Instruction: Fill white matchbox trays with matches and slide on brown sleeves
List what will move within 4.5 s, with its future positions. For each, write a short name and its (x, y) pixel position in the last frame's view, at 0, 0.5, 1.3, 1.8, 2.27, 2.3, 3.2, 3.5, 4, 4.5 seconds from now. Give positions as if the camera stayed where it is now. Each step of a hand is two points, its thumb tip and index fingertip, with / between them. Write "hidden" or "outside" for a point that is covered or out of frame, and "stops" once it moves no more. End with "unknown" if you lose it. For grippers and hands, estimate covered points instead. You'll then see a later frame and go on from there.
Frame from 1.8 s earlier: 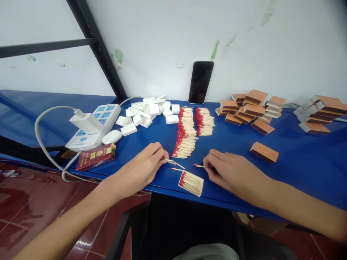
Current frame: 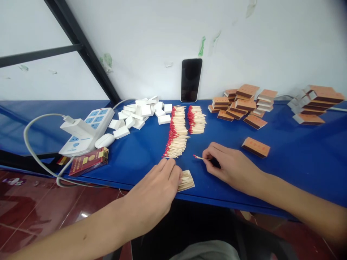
small bunch of red-tipped matches: (175, 172) (180, 179) hidden hidden hidden hidden hidden hidden hidden hidden
small bunch of red-tipped matches: hidden hidden hidden (169, 157) (168, 160) (168, 160) (168, 164) (183, 174) (177, 171) hidden
red-tipped match: hidden hidden hidden hidden hidden hidden (196, 161) (195, 173) hidden hidden
left hand: (168, 184)/(178, 190) (180, 181)/(188, 177) (171, 190)/(174, 174) (163, 157)/(165, 158) (163, 161)/(161, 160) (162, 161)/(161, 160) (161, 169)/(158, 174) (178, 179)/(175, 184) (170, 181)/(176, 175) (177, 189)/(172, 185)
right hand: (207, 159)/(207, 162) (193, 181)/(194, 187) (190, 186)/(186, 181) (177, 155)/(178, 158) (183, 159)/(183, 162) (184, 160)/(184, 164) (201, 162)/(203, 165) (202, 174)/(202, 178) (191, 178)/(191, 179) (185, 172)/(180, 175)

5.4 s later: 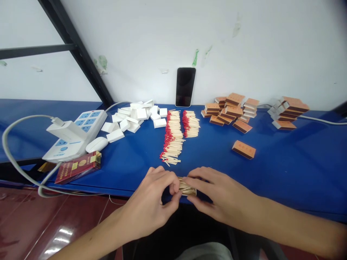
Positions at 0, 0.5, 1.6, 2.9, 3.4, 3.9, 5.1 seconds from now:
brown matchbox sleeve: (244, 149) (244, 149) (244, 149) (244, 149) (244, 149) (244, 149) (241, 167)
small bunch of red-tipped matches: hidden hidden (171, 168) (185, 185) hidden hidden hidden
left hand: (175, 191)/(174, 197) (175, 186)/(176, 177) (162, 164)/(161, 164) (177, 181)/(177, 184) (177, 193)/(181, 182) (177, 194)/(182, 181) (176, 192)/(182, 177)
right hand: (192, 196)/(183, 191) (190, 191)/(186, 188) (179, 166)/(181, 169) (198, 165)/(200, 169) (193, 181)/(196, 183) (189, 184)/(189, 185) (241, 171)/(232, 157)

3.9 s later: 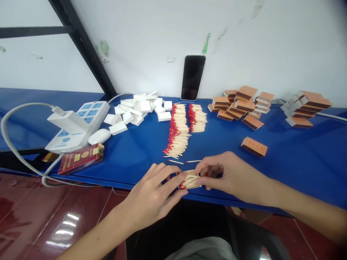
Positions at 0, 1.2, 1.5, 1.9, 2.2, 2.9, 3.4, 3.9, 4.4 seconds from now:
white matchbox tray: (190, 180) (189, 178) (189, 179) (189, 188) hidden hidden hidden hidden hidden
brown matchbox sleeve: (254, 147) (251, 164) (211, 179) (206, 190) (283, 131) (306, 121) (309, 117) stops
white matchbox tray: (118, 128) (118, 128) (118, 128) (118, 128) (118, 128) (122, 123) (124, 119) (160, 166) (193, 181)
left hand: (182, 189)/(188, 177) (182, 187)/(188, 173) (185, 190)/(192, 171) (197, 198)/(203, 172) (182, 178)/(185, 157) (142, 127)/(143, 125) (133, 124)/(135, 120) (167, 177)/(184, 176) (184, 194)/(192, 182)
right hand: (195, 180)/(196, 181) (251, 169)/(241, 154) (211, 186)/(202, 165) (207, 199)/(196, 183) (282, 139)/(277, 126) (306, 125)/(307, 119) (302, 124)/(301, 119) (277, 132)/(268, 127) (253, 122)/(250, 117)

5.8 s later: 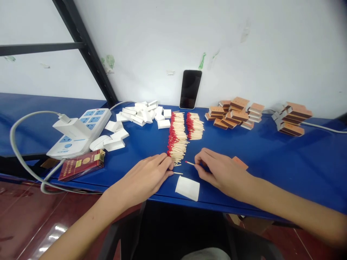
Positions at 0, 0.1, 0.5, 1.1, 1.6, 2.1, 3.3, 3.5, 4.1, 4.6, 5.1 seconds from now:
red-tipped match: (191, 163) (189, 167) (182, 170) hidden hidden hidden hidden hidden hidden hidden hidden
red-tipped match: hidden hidden hidden hidden hidden hidden hidden hidden (172, 167) (172, 170) (170, 190)
left hand: (172, 171)/(169, 174) (173, 171)/(170, 171) (173, 172)/(169, 173) (179, 178)/(182, 176) (170, 163)/(173, 162) (167, 162)/(170, 164) (169, 173)/(169, 172) (165, 173)/(167, 170) (166, 165)/(167, 164) (163, 167)/(163, 170) (157, 184)/(160, 191)
right hand: (198, 166)/(200, 169) (196, 167)/(198, 170) (191, 168)/(193, 172) (204, 164)/(209, 168) (198, 196)/(195, 193) (195, 191)/(196, 193) (198, 203)/(191, 170) (195, 171)/(188, 172) (185, 168)/(186, 173) (183, 167)/(184, 173) (172, 164)/(174, 167)

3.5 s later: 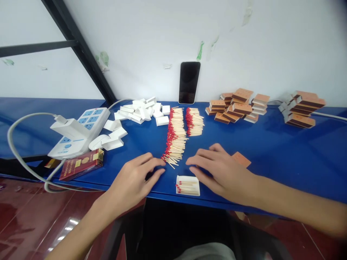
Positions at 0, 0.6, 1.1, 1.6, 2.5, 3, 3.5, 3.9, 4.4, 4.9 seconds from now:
red-tipped match: hidden (170, 165) (170, 167) (166, 188) hidden hidden hidden hidden hidden hidden
small bunch of red-tipped matches: hidden hidden hidden (163, 163) (176, 167) (177, 168) (184, 184) hidden hidden hidden
left hand: (163, 171)/(165, 167) (163, 163)/(165, 161) (161, 165)/(162, 168) (153, 183)/(157, 189) (165, 164)/(169, 165) (163, 162)/(162, 166) (161, 160)/(161, 159) (163, 164)/(163, 164) (173, 188)/(169, 164) (163, 166)/(162, 169)
right hand: (193, 168)/(187, 169) (183, 165)/(184, 171) (181, 164)/(183, 170) (171, 161)/(173, 165) (185, 163)/(187, 166) (187, 163)/(189, 167) (195, 182)/(199, 186) (192, 182)/(197, 187) (192, 181)/(192, 187) (185, 162)/(189, 169)

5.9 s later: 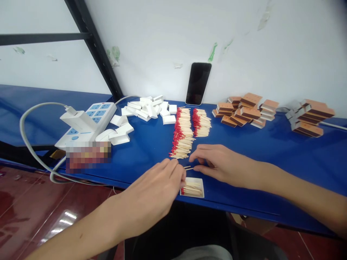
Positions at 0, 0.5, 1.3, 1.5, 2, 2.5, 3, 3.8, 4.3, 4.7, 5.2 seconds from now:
small bunch of red-tipped matches: hidden hidden (179, 159) (179, 161) (179, 164) (178, 166) (187, 179) hidden hidden hidden hidden
small bunch of red-tipped matches: hidden hidden hidden hidden hidden hidden hidden hidden (180, 158) (181, 162) (190, 183)
left hand: (177, 184)/(182, 186) (171, 162)/(170, 164) (172, 158)/(170, 159) (172, 159)/(171, 163) (171, 160)/(171, 162) (172, 166)/(170, 168) (182, 184)/(182, 186) (172, 156)/(170, 155) (173, 156)/(172, 157) (176, 160)/(173, 163) (186, 186)/(187, 188)
right hand: (196, 168)/(191, 165) (198, 169)/(203, 171) (193, 171)/(196, 174) (187, 158)/(185, 162) (186, 162)/(186, 167) (188, 158)/(188, 165) (203, 169)/(206, 175) (187, 157)/(186, 161) (186, 159)/(188, 163) (188, 162)/(190, 164) (196, 184)/(199, 190)

